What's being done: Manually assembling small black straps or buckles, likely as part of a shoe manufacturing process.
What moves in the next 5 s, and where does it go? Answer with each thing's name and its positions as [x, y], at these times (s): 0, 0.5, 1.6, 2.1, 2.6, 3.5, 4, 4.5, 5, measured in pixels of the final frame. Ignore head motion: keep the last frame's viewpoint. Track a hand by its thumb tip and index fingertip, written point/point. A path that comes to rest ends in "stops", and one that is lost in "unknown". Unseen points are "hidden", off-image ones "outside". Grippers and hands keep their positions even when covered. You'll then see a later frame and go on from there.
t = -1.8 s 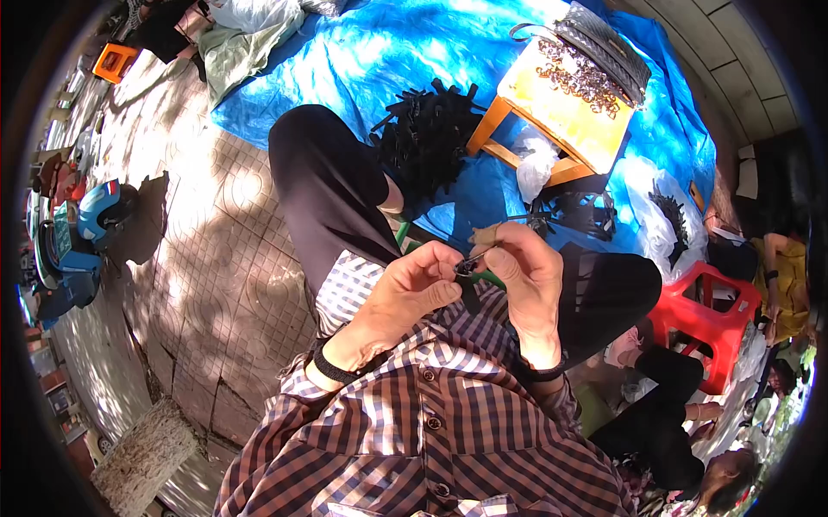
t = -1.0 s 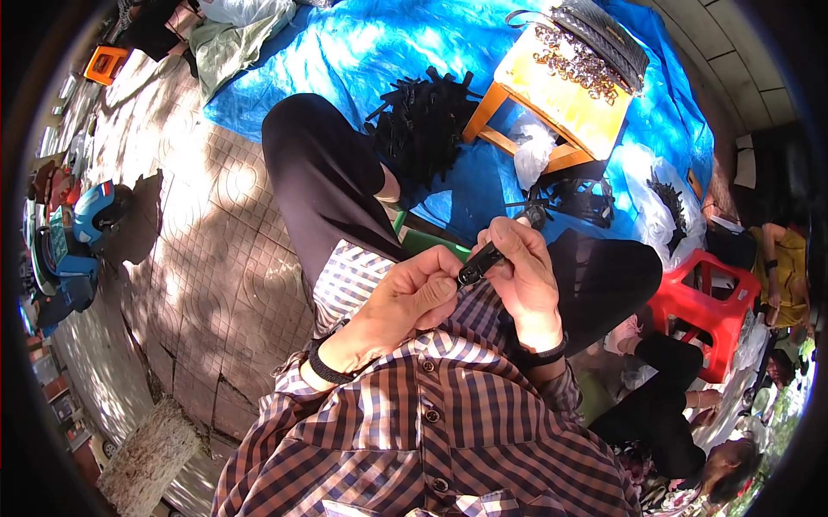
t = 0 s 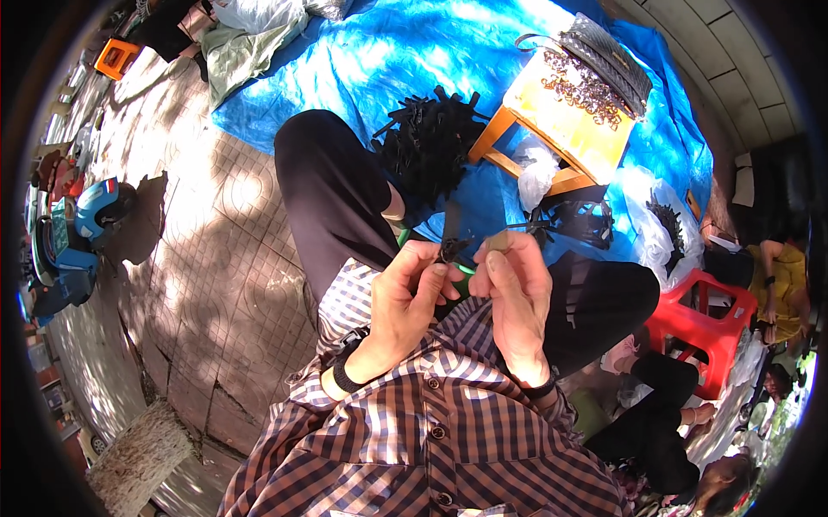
black strap with buckle: [450, 243] [472, 277] [459, 264] [464, 265] [468, 264] [466, 257] hidden hidden hidden
left hand: [440, 265]/[449, 258] [464, 285]/[475, 295] [453, 278]/[459, 276] [464, 287]/[460, 267] [464, 284]/[460, 293] [458, 273]/[472, 283] [452, 229]/[461, 214] [460, 283]/[474, 273] [428, 268]/[428, 263]
right hand: [495, 254]/[482, 248] [484, 260]/[477, 254] [473, 276]/[470, 274] [469, 271]/[467, 272] [496, 256]/[486, 252] [486, 235]/[475, 239] [520, 248]/[508, 240] [617, 246]/[615, 242] [576, 201]/[581, 219]

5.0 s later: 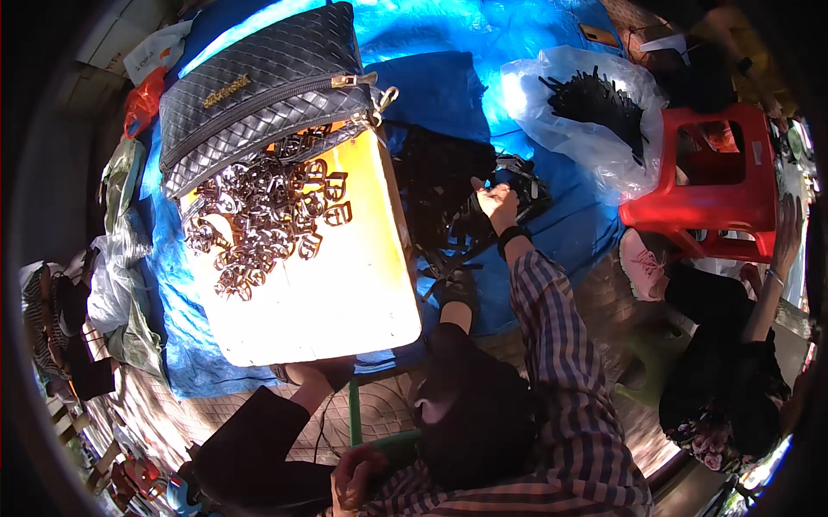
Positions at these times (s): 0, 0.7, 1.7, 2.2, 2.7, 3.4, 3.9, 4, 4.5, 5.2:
bundle of black straps: [472, 194] [459, 195] [450, 206] [431, 241] [444, 253] [479, 227] [569, 264] [563, 336] [450, 509] [538, 250]
left hand: [368, 462]/[369, 445] [367, 433]/[369, 421] [444, 335]/[447, 326] [444, 366]/[447, 351] [371, 443]/[371, 426] [364, 451]/[367, 432] [375, 476]/[375, 454] [371, 485]/[369, 463] [357, 509]/[353, 493] [386, 512]/[387, 493]
right hand: [472, 182]/[497, 188] [442, 204]/[462, 190] [435, 212]/[458, 207] [438, 216]/[422, 216] [431, 221]/[432, 236] [475, 218]/[459, 215] [573, 212]/[561, 216] [568, 303]/[529, 292] outside/[421, 513] [516, 217]/[520, 227]

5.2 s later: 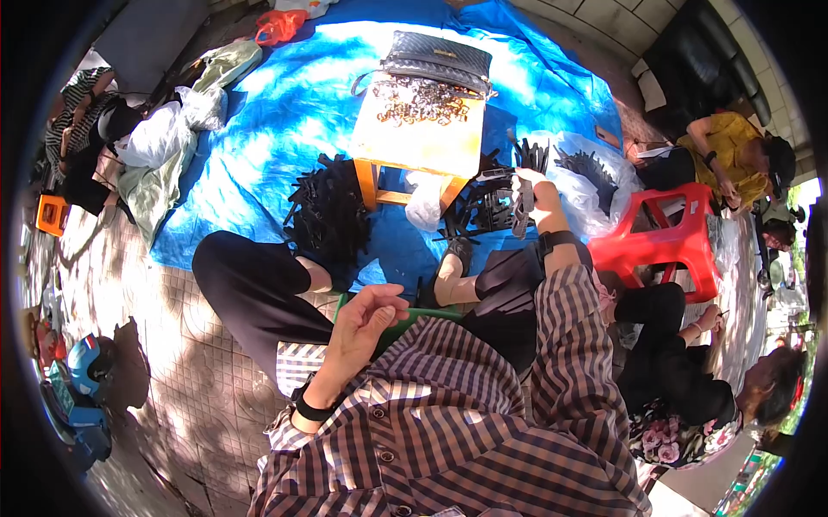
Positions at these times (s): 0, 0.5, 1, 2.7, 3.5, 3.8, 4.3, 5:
bundle of black straps: [525, 191] [474, 261] [405, 282] [374, 272] [398, 271] [396, 288] [427, 262] [449, 146]
black strap with buckle: hidden hidden hidden hidden hidden hidden [323, 256] [347, 280]
left hand: [391, 308]/[399, 291] [386, 280]/[379, 249] [342, 284]/[357, 266] [332, 257]/[366, 239] [310, 277]/[294, 239] [322, 282]/[323, 258] [305, 291]/[313, 296] [343, 298]/[344, 270]
right hand: [519, 167]/[519, 173] [478, 262]/[458, 272] [396, 291]/[388, 292] [352, 279]/[352, 262] [383, 287]/[379, 272] [390, 319]/[384, 303] [409, 251]/[409, 243] [424, 153]/[434, 144]

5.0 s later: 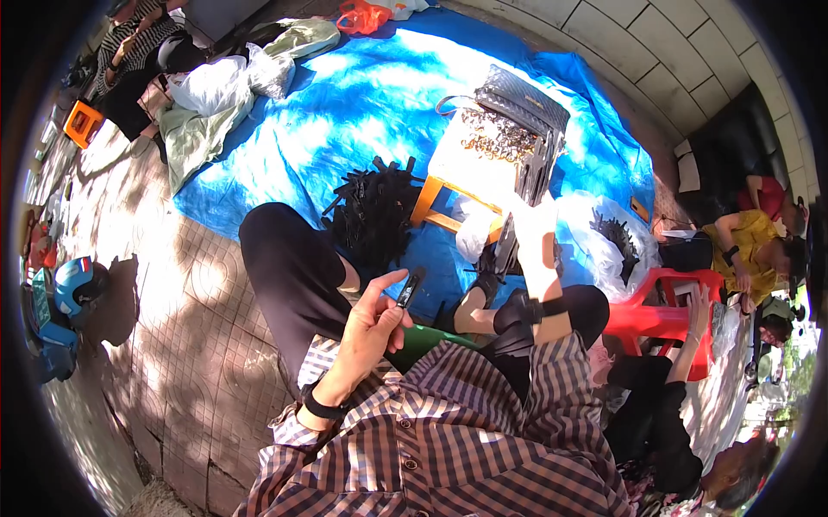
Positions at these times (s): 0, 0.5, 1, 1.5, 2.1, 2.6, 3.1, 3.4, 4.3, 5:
bundle of black straps: [528, 194] [536, 159] [521, 198] [472, 286] [437, 296] [437, 301] [471, 305] [466, 308] [461, 310] [456, 305]
black strap with buckle: [408, 291] [400, 296] [411, 296] [430, 319] [415, 315] [409, 332] [415, 336] [409, 339] [424, 351] [416, 340]
left hand: [400, 307]/[406, 281] [398, 310]/[403, 282] [406, 311]/[405, 286] [417, 329]/[420, 317] [404, 321]/[409, 306] [411, 335]/[415, 328] [419, 336]/[417, 326] [420, 337]/[410, 329] [416, 336]/[423, 341] [415, 338]/[412, 334]
right hand: [504, 193]/[513, 187] [526, 166]/[545, 162] [498, 201]/[504, 189] [448, 302]/[448, 286] [424, 324]/[419, 305] [426, 327]/[436, 302] [437, 320]/[446, 305] [433, 321]/[447, 308] [429, 331]/[435, 308] [426, 318]/[432, 300]

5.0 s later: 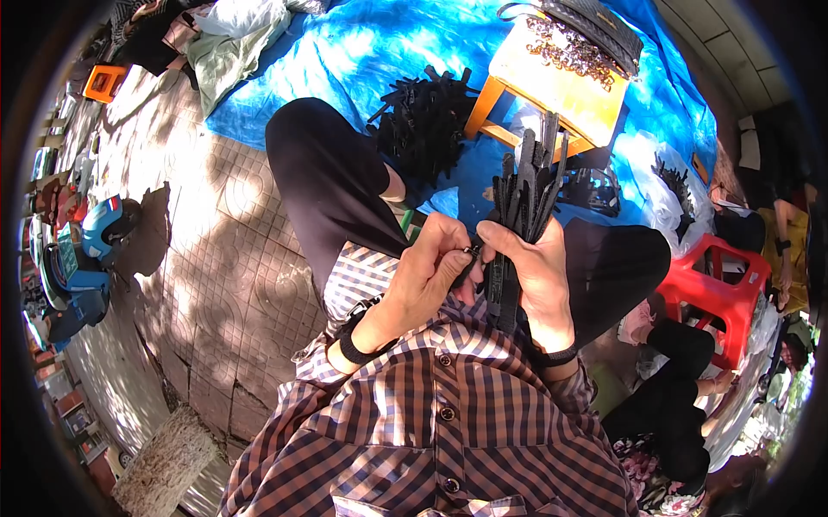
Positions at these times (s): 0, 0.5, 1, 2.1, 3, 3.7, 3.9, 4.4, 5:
bundle of black straps: [520, 217] [512, 213] [517, 215] [527, 213] [526, 218] [521, 203] [523, 201] [518, 205] [521, 208]
black strap with buckle: [468, 253] [461, 248] [458, 247] [462, 250] [480, 235] [473, 228] [483, 241] [474, 228] [474, 233]
left hand: [467, 251]/[464, 246] [457, 248]/[459, 240] [452, 247]/[454, 240] [454, 228]/[466, 230] [462, 243]/[466, 247] [461, 246]/[474, 260] [466, 249]/[479, 264] [456, 238]/[475, 260] [459, 244]/[472, 260]
right hand: [484, 227]/[492, 207] [478, 222]/[484, 213] [473, 231]/[485, 217] [489, 225]/[496, 224] [503, 218]/[500, 201] [489, 209]/[492, 197] [489, 203]/[493, 198] [486, 207]/[485, 190] [492, 203]/[493, 197]

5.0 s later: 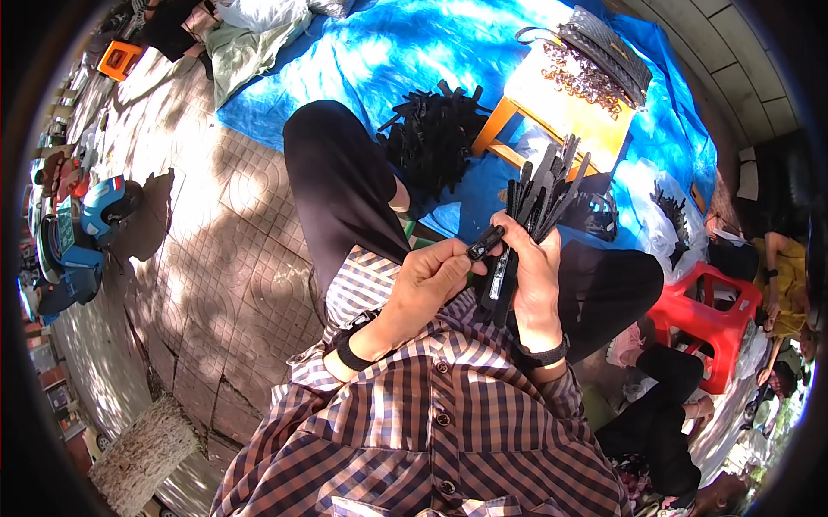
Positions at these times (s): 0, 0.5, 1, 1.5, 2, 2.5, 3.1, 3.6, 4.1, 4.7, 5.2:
bundle of black straps: [528, 226] [587, 232] [517, 222] [528, 221] [540, 230] [528, 224] [504, 230] [505, 227] [513, 232] stops
black strap with buckle: [483, 246] [474, 270] [472, 237] [489, 244] [477, 223] [461, 208] [462, 243] [466, 241] [463, 242] [485, 246] [475, 239]
left hand: [468, 255]/[478, 272] [451, 265]/[464, 283] [462, 255]/[476, 263] [475, 253]/[482, 254] [478, 243]/[489, 258] [453, 236]/[467, 243] [454, 247]/[466, 236] [454, 246]/[469, 228] [463, 255]/[467, 232] [480, 256]/[480, 227] [473, 254]/[473, 233]
right hand: [501, 219]/[502, 213] [589, 199]/[586, 203] [487, 227]/[492, 217] [508, 217]/[512, 200] [513, 221]/[522, 202] [481, 227]/[493, 215] [471, 251]/[480, 240] [468, 250]/[477, 228] [473, 246]/[486, 225] [493, 243]/[495, 216] [498, 240]/[500, 222]

